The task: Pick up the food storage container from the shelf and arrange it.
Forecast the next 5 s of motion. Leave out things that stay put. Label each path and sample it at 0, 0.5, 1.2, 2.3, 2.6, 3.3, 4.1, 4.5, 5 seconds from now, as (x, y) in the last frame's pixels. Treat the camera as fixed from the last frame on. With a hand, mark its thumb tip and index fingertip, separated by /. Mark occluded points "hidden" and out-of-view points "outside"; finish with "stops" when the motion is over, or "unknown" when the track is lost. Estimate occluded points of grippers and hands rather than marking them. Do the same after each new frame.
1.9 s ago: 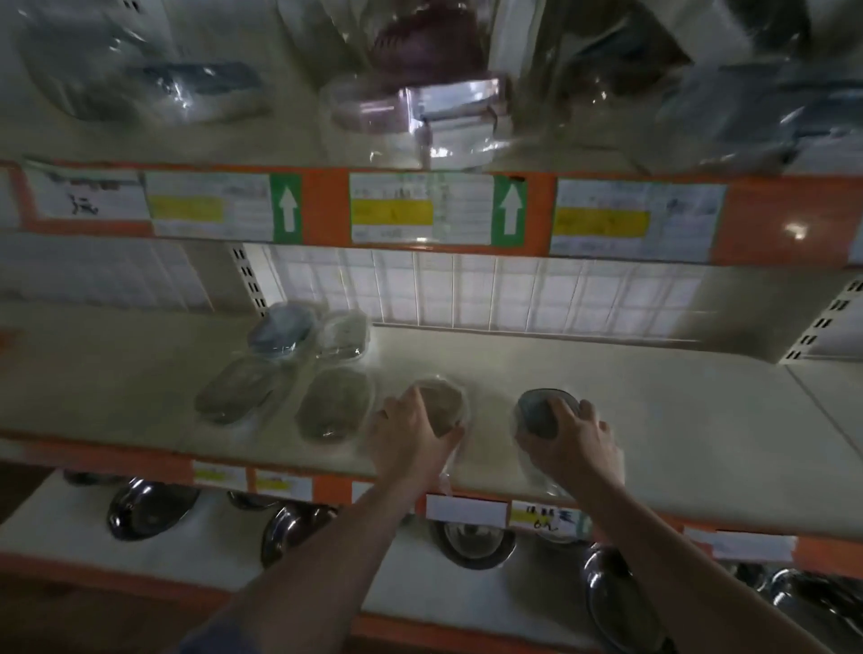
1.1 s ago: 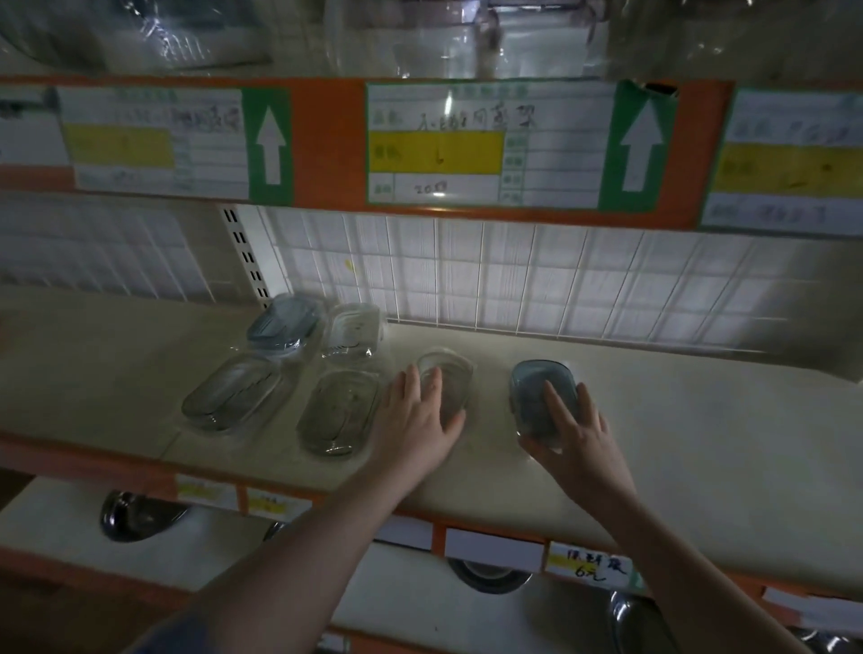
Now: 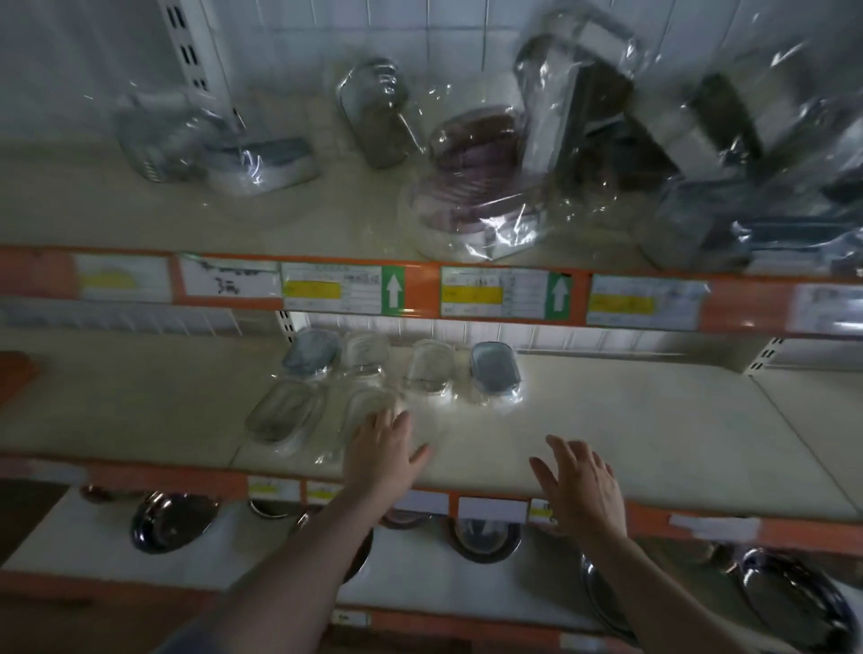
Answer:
wrapped gray-green container: (169, 135) (169, 135) (169, 135) (178, 126) (167, 127) (139, 182) (63, 134) (35, 179) (230, 526)
wrapped blue-lidded container: (262, 163) (262, 163) (262, 163) (244, 147) (267, 160) (249, 154) (246, 143) (284, 210) (771, 650)
left hand: (429, 438)/(408, 414) (383, 527)/(365, 487) (16, 295)/(17, 267) (156, 127)/(151, 80) (121, 115)/(132, 89) (111, 139)/(131, 129) (72, 159)/(47, 92) (64, 221)/(13, 135) (276, 595)/(185, 453)
right hand: (532, 455)/(546, 433) (637, 511)/(621, 464) (337, 300)/(332, 266) (231, 127)/(268, 116) (262, 154)/(263, 149) (216, 157)/(260, 141) (226, 151)/(287, 118) (249, 219)/(342, 172) outside/(721, 519)

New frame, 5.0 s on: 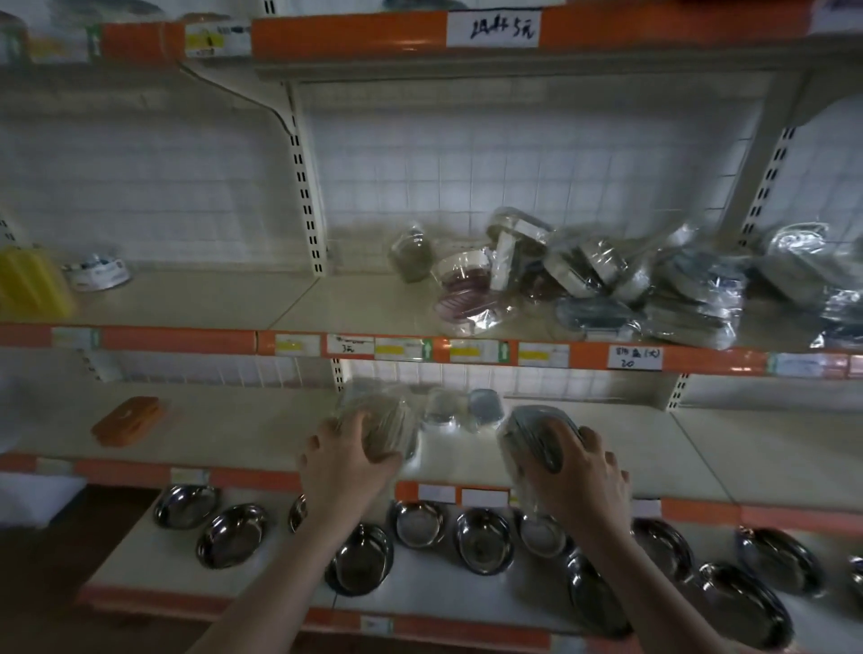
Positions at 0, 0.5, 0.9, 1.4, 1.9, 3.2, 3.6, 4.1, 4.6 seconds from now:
wrapped gray-green container: (382, 427) (418, 434) (445, 440) (457, 449) (443, 437) (438, 446) stops
wrapped blue-lidded container: (542, 442) (545, 457) (545, 459) (526, 456) (499, 438) stops
left hand: (398, 449)/(361, 406) (440, 455)/(409, 423) (462, 457)/(437, 431) (469, 460)/(445, 437) (462, 454)/(434, 427) (425, 373)/(413, 358) (448, 317)/(431, 300) (498, 305)/(474, 290) (493, 320)/(462, 293)
right hand: (518, 446)/(543, 421) (530, 466)/(552, 452) (533, 463)/(553, 457) (511, 464)/(528, 452) (498, 444)/(499, 426) (566, 372)/(564, 352) (593, 333)/(590, 318) (582, 312)/(581, 284) (576, 331)/(566, 288)

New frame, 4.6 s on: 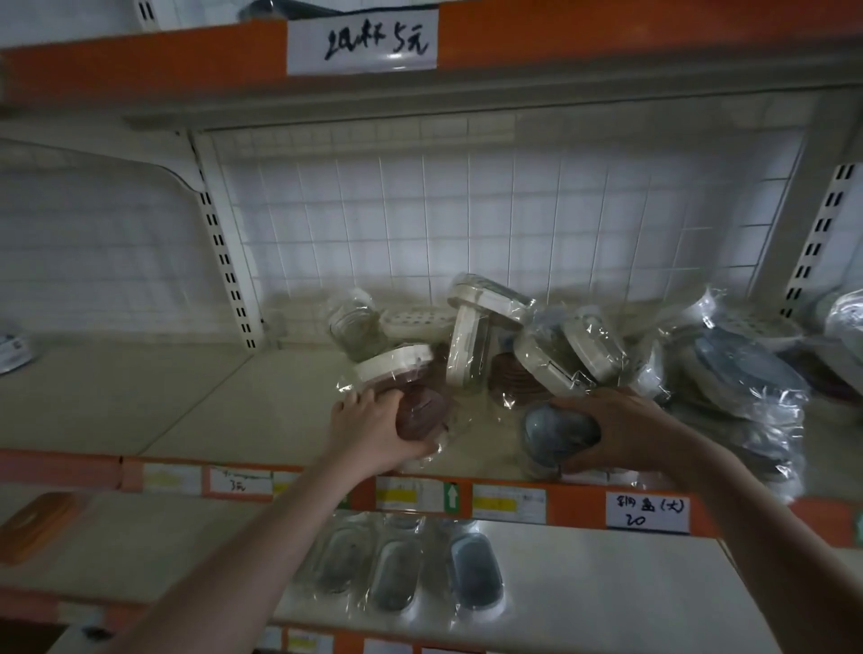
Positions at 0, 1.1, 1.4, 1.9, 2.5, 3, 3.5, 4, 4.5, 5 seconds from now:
wrapped pink-lidded container: (413, 414) (370, 436) (368, 478) outside (565, 624) (552, 564) (534, 550) (516, 519) (508, 507) (518, 524)
wrapped blue-lidded container: (569, 437) (557, 475) (573, 523) outside outside (656, 581) (644, 584) (600, 530) (580, 507) (596, 523)
left hand: (439, 442)/(403, 395) (385, 464)/(352, 399) (383, 509)/(344, 436) outside/(477, 591) (611, 647)/(543, 578) (581, 572)/(534, 537) (558, 553)/(518, 528) (539, 526)/(502, 502) (530, 509)/(494, 490) (528, 549)/(509, 524)
right hand: (554, 466)/(543, 391) (521, 483)/(572, 436) (539, 535)/(594, 483) outside/(816, 640) outside/(784, 625) (642, 584)/(669, 562) (643, 615)/(649, 558) (593, 548)/(601, 515) (568, 518)/(586, 490) (602, 563)/(606, 545)

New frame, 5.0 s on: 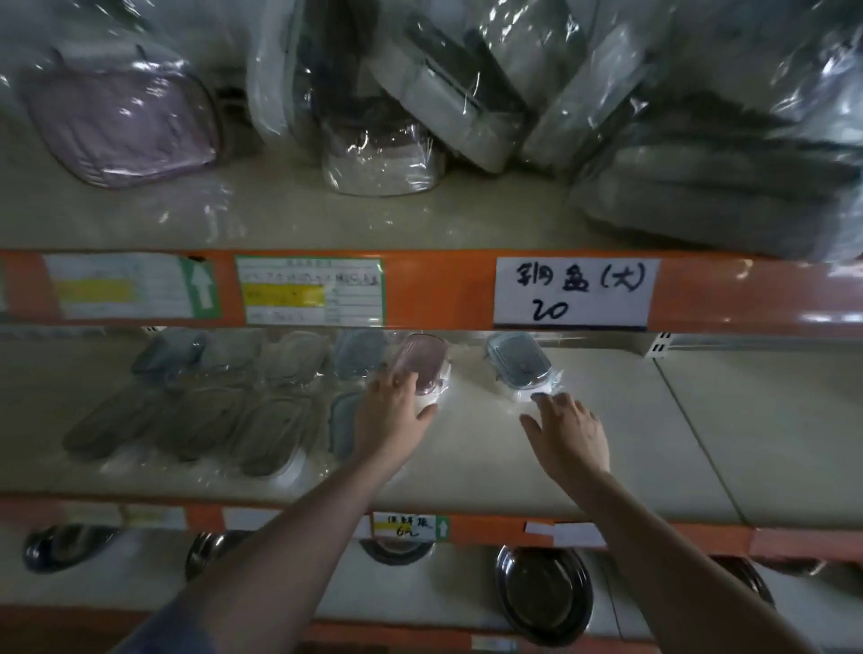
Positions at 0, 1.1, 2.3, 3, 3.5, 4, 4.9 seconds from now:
wrapped beige-lidded container: (728, 189) (728, 189) (820, 179) (801, 225) (809, 295) (573, 495) (417, 463)
wrapped blue-lidded container: outside outside outside outside outside outside (608, 465)
right hand: (524, 410)/(533, 391) outside outside outside outside outside (585, 488)/(633, 446)

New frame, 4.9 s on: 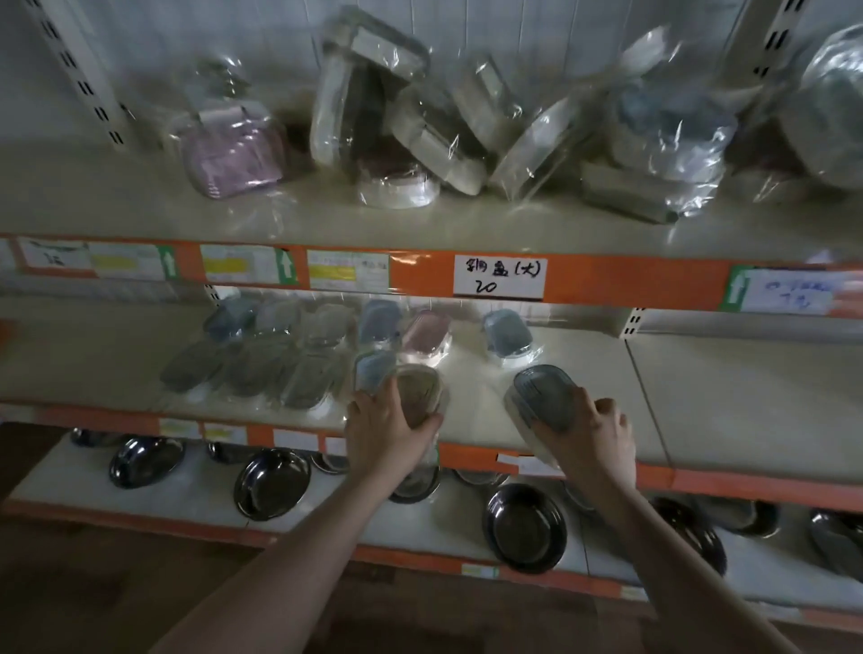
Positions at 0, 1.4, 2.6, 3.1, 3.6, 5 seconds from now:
wrapped beige-lidded container: (415, 396) (445, 382) stops
wrapped blue-lidded container: (545, 401) (516, 387) stops
wrapped pink-lidded container: (232, 152) (232, 152) (232, 152) (232, 152) (242, 144) (225, 182)
wrapped gray-green container: (344, 111) (344, 111) (344, 111) (344, 111) (344, 111) (313, 114)
left hand: (441, 408)/(392, 370) (452, 391)/(419, 364) (131, 287)/(111, 259) (101, 164)/(73, 131) (227, 133)/(213, 86) (201, 149)/(207, 147)
right hand: (526, 414)/(569, 391) (523, 394)/(540, 381) (402, 259)/(415, 224) (306, 159)/(317, 141) (317, 126)/(332, 103) (295, 159)/(311, 73)

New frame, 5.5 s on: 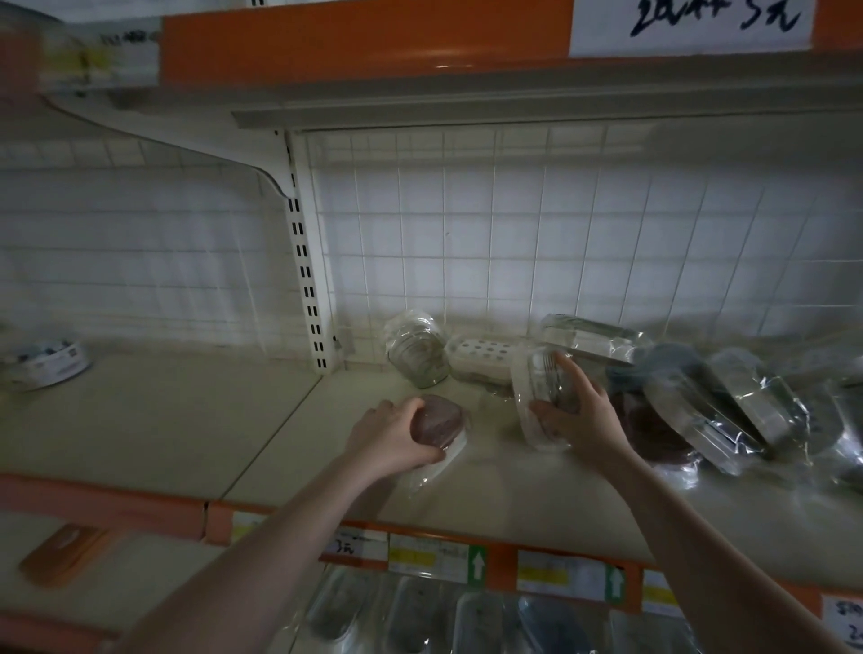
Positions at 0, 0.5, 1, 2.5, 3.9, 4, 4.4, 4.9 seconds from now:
wrapped pink-lidded container: (434, 429) (410, 441) (418, 481) outside (618, 573) stops
wrapped gray-green container: (545, 395) (555, 414) (619, 514) outside (713, 581) stops
left hand: (447, 453)/(428, 401) (425, 453)/(399, 409) (434, 505)/(400, 444) outside/(620, 653) (638, 613)/(593, 573) (645, 647)/(596, 597) outside outside
right hand: (524, 403)/(551, 348) (540, 424)/(560, 386) (587, 522)/(616, 467) outside (714, 638)/(728, 608) outside/(747, 640) outside outside

